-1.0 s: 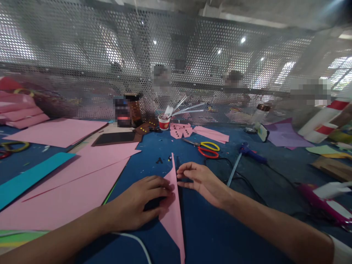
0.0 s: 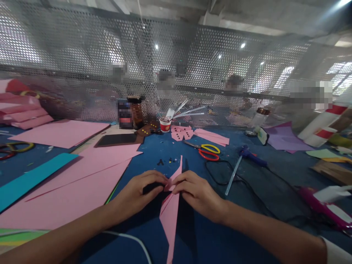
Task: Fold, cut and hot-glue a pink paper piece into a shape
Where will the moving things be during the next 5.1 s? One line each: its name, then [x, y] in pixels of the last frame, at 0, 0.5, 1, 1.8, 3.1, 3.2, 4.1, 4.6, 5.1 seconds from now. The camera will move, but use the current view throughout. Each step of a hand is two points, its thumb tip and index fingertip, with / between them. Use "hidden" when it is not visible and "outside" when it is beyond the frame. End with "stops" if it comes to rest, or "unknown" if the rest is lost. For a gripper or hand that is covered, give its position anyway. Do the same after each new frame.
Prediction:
folded pink paper bow piece: [173, 194] [183, 189] [188, 173] [193, 154] [175, 171] [175, 168] [172, 161] [161, 163] [156, 166]
left hand: [163, 187]/[170, 187] [158, 175]/[164, 165] [163, 185]/[165, 176] [164, 186]/[160, 193] [152, 161]/[154, 167] [151, 161]/[153, 166] [148, 158]/[152, 165] [155, 165]/[161, 169] [155, 166]/[156, 175]
right hand: [182, 190]/[172, 195] [186, 187]/[183, 183] [189, 175]/[188, 174] [199, 153]/[195, 157] [194, 169]/[193, 174] [196, 167]/[195, 171] [198, 159]/[199, 164] [192, 172]/[189, 173] [180, 194]/[182, 191]

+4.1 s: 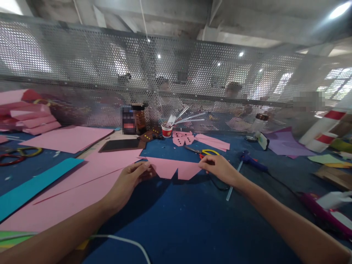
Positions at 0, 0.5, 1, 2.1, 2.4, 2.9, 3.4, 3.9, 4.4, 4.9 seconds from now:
folded pink paper bow piece: [174, 166] [163, 167] [158, 170] [172, 189] [169, 182] [169, 183] [172, 195] [171, 202] stops
left hand: [151, 162]/[155, 169] [158, 170]/[163, 173] [158, 171]/[158, 179] [170, 196]/[164, 201] [166, 185]/[162, 192] [165, 183]/[163, 191] [168, 193]/[167, 199] [170, 196]/[165, 201] [170, 196]/[166, 201] [171, 198]/[171, 201]
right hand: [199, 164]/[200, 168] [193, 176]/[191, 178] [181, 198]/[184, 195] [183, 177]/[186, 183] [184, 174]/[186, 180] [195, 161]/[189, 163] [190, 167]/[190, 171] [187, 173]/[188, 176] [185, 176]/[186, 179] [187, 171]/[188, 175]

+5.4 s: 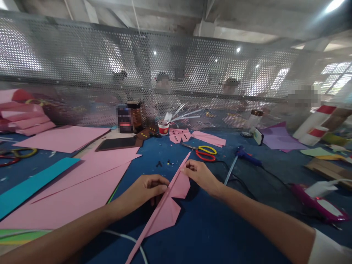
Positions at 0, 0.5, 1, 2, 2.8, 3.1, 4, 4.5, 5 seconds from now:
folded pink paper bow piece: [169, 196] [172, 195] [171, 198] [169, 201] [168, 202] [168, 203] [167, 202] [170, 204] [172, 203]
left hand: [169, 187]/[171, 188] [178, 179]/[175, 181] [178, 177]/[175, 181] [177, 177]/[173, 182] [177, 178]/[172, 181] [177, 177]/[172, 181] [178, 176]/[175, 183] stops
right hand: [181, 169]/[183, 172] [181, 168]/[183, 171] [179, 171]/[182, 174] [177, 173]/[182, 177] [177, 173]/[179, 176] [177, 174]/[177, 175] [179, 179]/[175, 179] stops

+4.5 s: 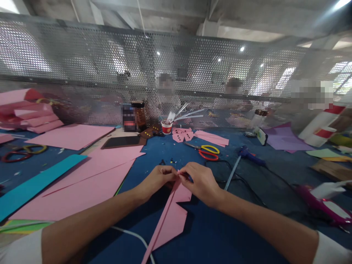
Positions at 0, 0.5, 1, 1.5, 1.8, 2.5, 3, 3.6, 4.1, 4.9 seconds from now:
folded pink paper bow piece: [174, 201] [176, 200] [179, 198] [178, 198] [179, 199] [179, 197] [180, 197] [178, 197] [178, 192] [179, 192]
left hand: [182, 175]/[178, 180] [181, 174]/[178, 181] [180, 174]/[179, 178] [180, 176]/[181, 168] [181, 177]/[182, 167] [183, 180]/[178, 183] [183, 182]/[179, 183] [184, 181]/[179, 184] [182, 178]/[176, 183] [183, 184]/[179, 185]
right hand: [182, 175]/[180, 176] [183, 177]/[180, 176] [184, 178]/[178, 173] [182, 172]/[181, 173] [182, 174]/[181, 177] [184, 166]/[183, 175] [182, 169]/[184, 176] [182, 171]/[183, 176] [183, 167]/[189, 175] [182, 168]/[184, 174]

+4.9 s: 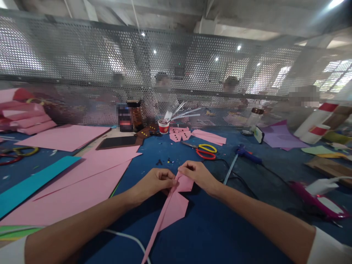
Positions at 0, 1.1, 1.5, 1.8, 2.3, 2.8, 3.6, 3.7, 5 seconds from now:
folded pink paper bow piece: [175, 192] [176, 191] [177, 192] [176, 189] [177, 190] [177, 189] [177, 183] [175, 176] [171, 169]
left hand: [179, 184]/[176, 185] [180, 186]/[176, 185] [180, 187]/[177, 187] [180, 184]/[176, 184] [179, 184]/[176, 184] [179, 183]/[176, 184] [177, 179]/[174, 181] [175, 172]/[171, 176] [170, 167]/[166, 170]
right hand: [178, 168]/[180, 173] [180, 166]/[182, 178] [182, 166]/[178, 175] [183, 161]/[179, 174] [179, 171]/[183, 177] [181, 166]/[179, 176] [188, 158]/[182, 165] [191, 157]/[186, 157] [175, 192]/[172, 189]

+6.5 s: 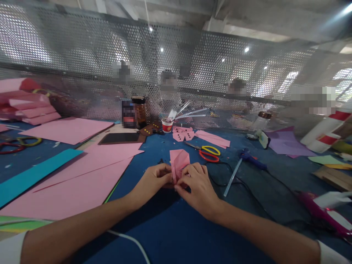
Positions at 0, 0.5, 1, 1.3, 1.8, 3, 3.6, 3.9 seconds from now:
folded pink paper bow piece: [178, 167] [178, 168] [173, 162] stops
left hand: [177, 177]/[176, 177] [177, 178]/[178, 177] [171, 164]/[168, 170] [170, 162]/[170, 166] [171, 165]/[170, 170] stops
right hand: [176, 186]/[181, 188] [179, 186]/[182, 188] [187, 169]/[188, 167] [181, 171]/[186, 166] [179, 180]/[181, 173] [175, 177]/[174, 178] [175, 180]/[172, 181] [175, 181]/[173, 182]

